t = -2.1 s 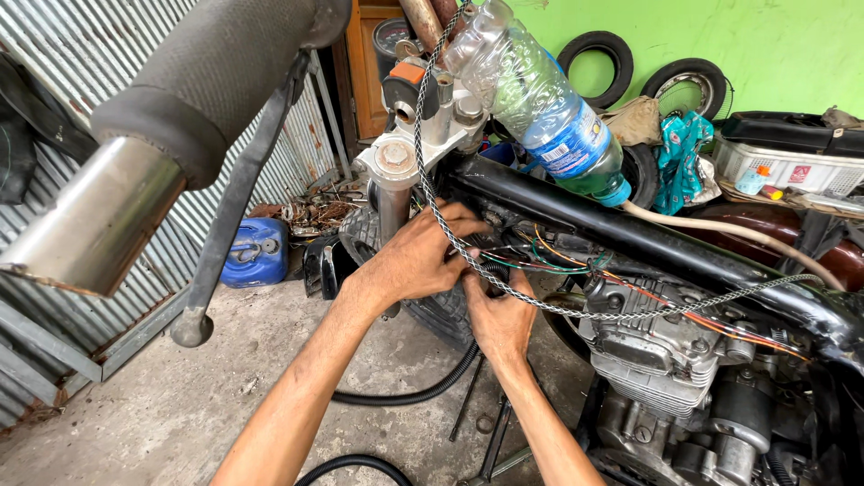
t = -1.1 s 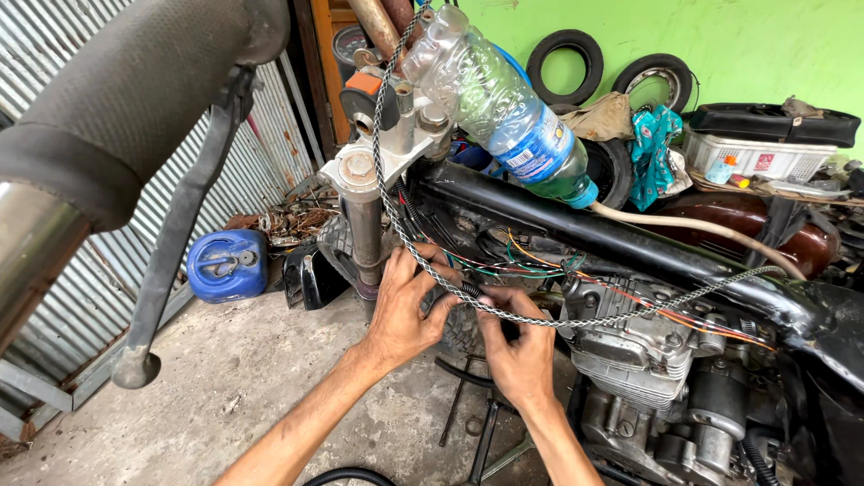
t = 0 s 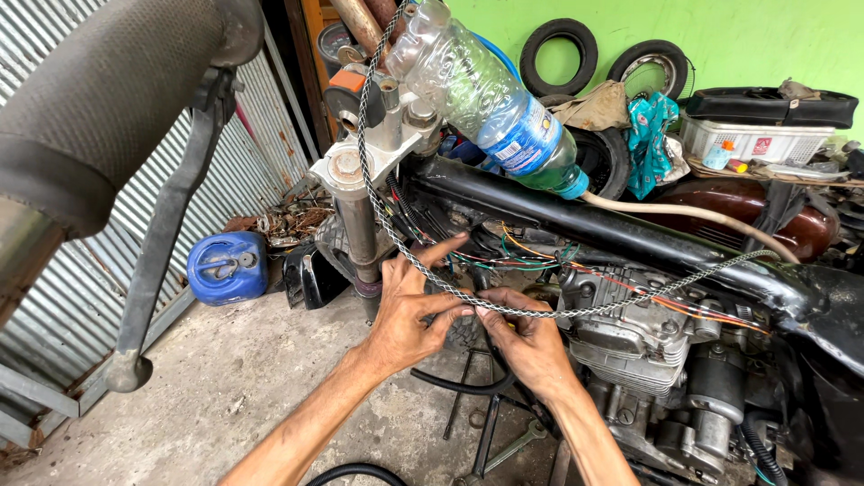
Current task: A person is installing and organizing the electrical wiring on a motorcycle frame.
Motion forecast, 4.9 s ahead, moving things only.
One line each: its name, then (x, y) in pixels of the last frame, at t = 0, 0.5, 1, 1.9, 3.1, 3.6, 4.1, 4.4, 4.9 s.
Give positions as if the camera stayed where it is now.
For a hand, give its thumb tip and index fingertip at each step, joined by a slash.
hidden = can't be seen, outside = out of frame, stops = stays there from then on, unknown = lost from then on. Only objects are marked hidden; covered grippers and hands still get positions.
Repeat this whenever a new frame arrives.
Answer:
black corrugated wire sleeve: (502, 378) (485, 374) (462, 367) (441, 331) (437, 330) (442, 322) (441, 329) (456, 320) (477, 327)
left hand: (472, 307)/(474, 307) (470, 302)/(465, 308) (459, 291)/(464, 296) (439, 255)/(454, 248) (448, 247)/(446, 239) (451, 252)/(445, 252) (445, 248)/(448, 248) (445, 246)/(448, 244) (446, 249)/(447, 233)
right hand: (477, 310)/(472, 303) (480, 300)/(471, 306) (477, 284)/(472, 299) (464, 254)/(467, 272) (457, 255)/(460, 268) (460, 257)/(462, 268) (468, 256)/(464, 265) (464, 256)/(456, 264) (462, 255)/(456, 256)

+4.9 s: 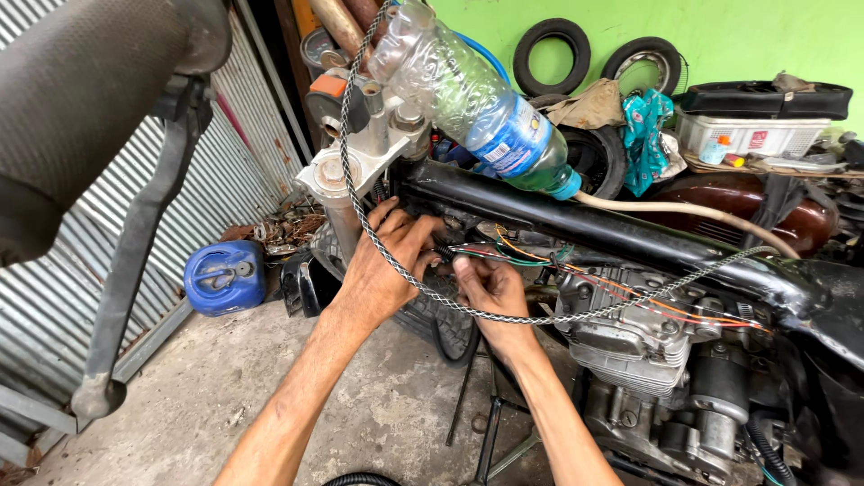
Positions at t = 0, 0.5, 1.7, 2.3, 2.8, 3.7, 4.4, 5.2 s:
black corrugated wire sleeve: (474, 333) (483, 338) (531, 375) (538, 328) (537, 320) (529, 314) (530, 318) (545, 322)
left hand: (440, 255)/(440, 238) (450, 257)/(450, 242) (468, 270)/(468, 258) (481, 276)/(480, 257) (483, 280)/(480, 260) (490, 274)/(490, 262) (491, 275)/(493, 266) (499, 276)/(502, 264)
right hand: (456, 261)/(450, 261) (462, 264)/(462, 255) (501, 289)/(498, 284) (498, 297)/(506, 280) (495, 297)/(504, 279) (490, 286)/(501, 273) (495, 282)/(500, 276) (505, 293)/(513, 279)

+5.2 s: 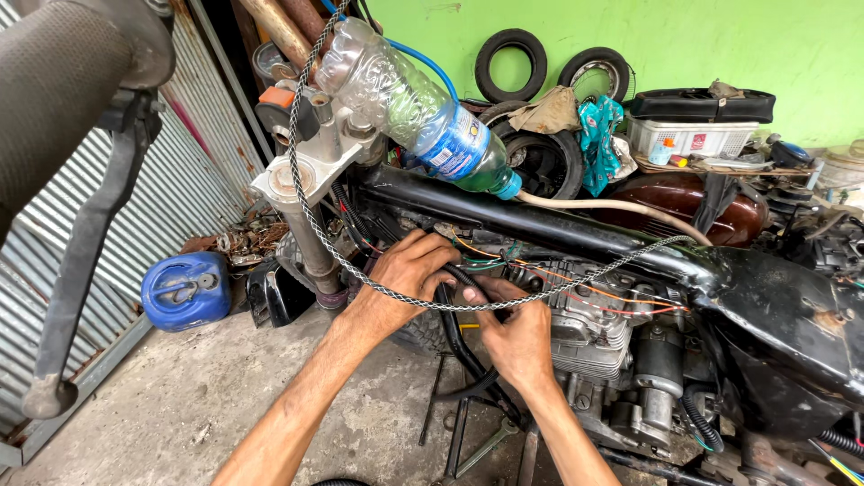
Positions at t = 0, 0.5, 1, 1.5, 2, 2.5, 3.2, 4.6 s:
black corrugated wire sleeve: (501, 316) (509, 312) (520, 313) (529, 310) (527, 307) (528, 306) (494, 297) (496, 286)
left hand: (458, 274)/(460, 263) (468, 284)/(464, 270) (469, 280)/(467, 270) (477, 280)/(472, 262) (463, 270)/(465, 247) (469, 272)/(461, 247) (457, 261)/(460, 248) (463, 280)/(454, 274)
right hand: (463, 290)/(471, 277) (474, 290)/(479, 275) (488, 296)/(495, 283) (493, 288)/(502, 275) (501, 288)/(509, 275) (502, 287)/(509, 275) (473, 285)/(484, 254) (479, 273)/(474, 257)

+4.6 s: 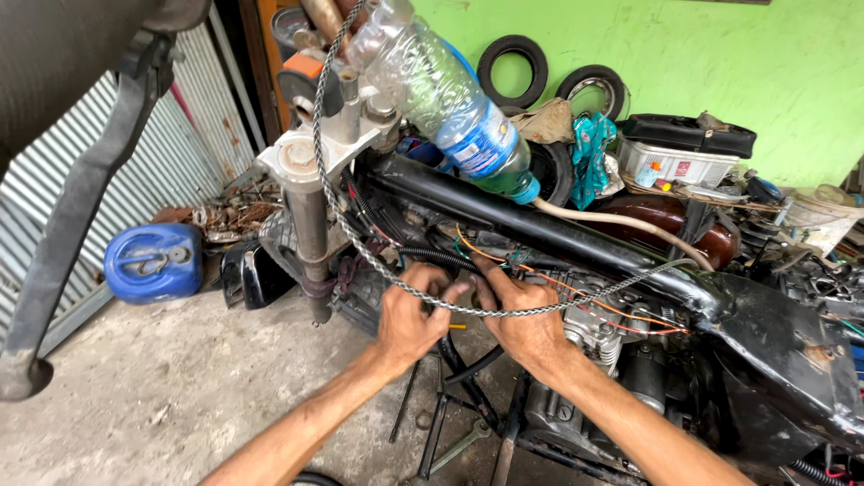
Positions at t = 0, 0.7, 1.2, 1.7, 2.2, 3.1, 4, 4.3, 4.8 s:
black corrugated wire sleeve: (494, 297) (514, 332) (513, 338) (500, 334) (503, 331) (516, 329) (496, 319) stops
left hand: (461, 287)/(452, 280) (460, 269)/(466, 269) (468, 271)/(474, 265) (471, 259)/(473, 255) (464, 259)/(471, 259) (471, 260)/(474, 264) stops
right hand: (479, 282)/(475, 265) (517, 293)/(505, 277) (480, 273)/(472, 269) (478, 271)/(465, 267) (480, 268)/(469, 262) (516, 293)/(504, 277) (477, 268)/(458, 261) (478, 268)/(461, 262) (472, 277)/(461, 271)

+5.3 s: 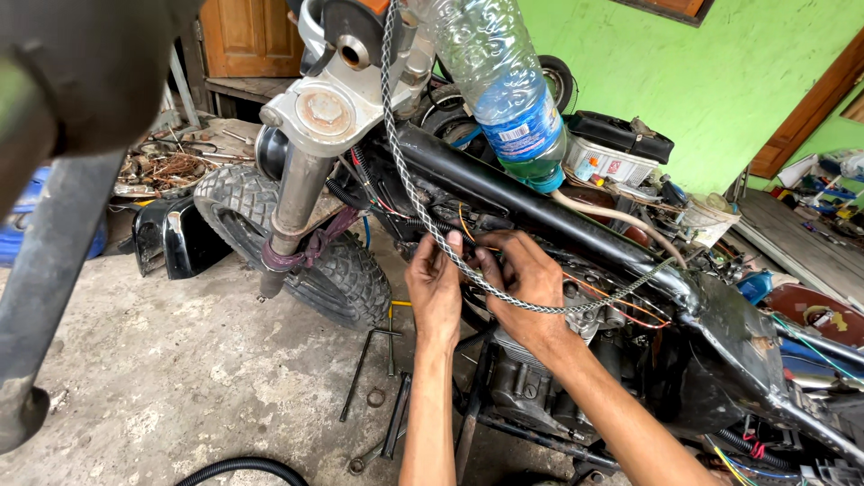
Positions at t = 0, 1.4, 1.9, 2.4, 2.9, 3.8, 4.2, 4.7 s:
black corrugated wire sleeve: (489, 302) (539, 301) (542, 312) (522, 305) (534, 307) (512, 295) (503, 291) (510, 302)
bundle of coloured electrical wires: (473, 240) (492, 249) (492, 249) (491, 247) (497, 243) (498, 240) (494, 237) (496, 246)
left hand: (457, 233)/(456, 228) (489, 262)/(491, 253) (486, 266)/(488, 256) (492, 259)/(489, 244) (496, 254)/(494, 237) (492, 248)/(485, 243) (488, 245)/(482, 244) (488, 273)/(491, 266)
right hand: (483, 249)/(476, 242) (547, 301)/(540, 299) (532, 303)/(538, 295) (532, 286)/(542, 275) (545, 258)/(544, 256) (516, 232)/(489, 257) (503, 222)/(477, 240) (508, 329)/(501, 320)

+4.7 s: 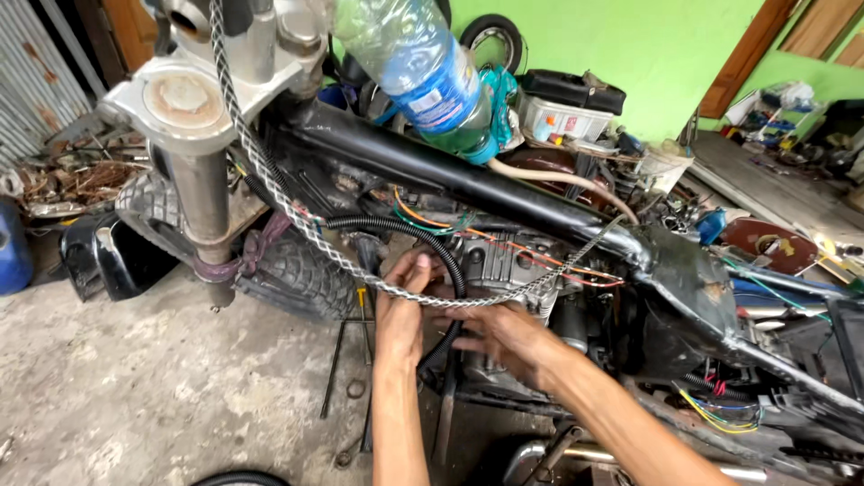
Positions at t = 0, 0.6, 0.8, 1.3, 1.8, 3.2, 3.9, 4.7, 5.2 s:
black corrugated wire sleeve: (458, 286) (460, 291) (467, 293) (482, 288) (491, 282) (507, 281) (502, 283) (492, 276) (488, 293)
left hand: (430, 258)/(434, 250) (460, 273)/(459, 252) (450, 271)/(449, 253) (435, 251)/(438, 246) (447, 251)/(441, 236) (465, 253)/(455, 239) (464, 247)/(453, 233) stops
right hand: (456, 315)/(451, 306) (472, 308)/(462, 284) (469, 310)/(466, 285) (472, 282)/(467, 281) (464, 271)/(469, 255) (479, 277)/(485, 254) (484, 260)/(483, 248) (471, 265)/(484, 250) (486, 260)/(475, 241)

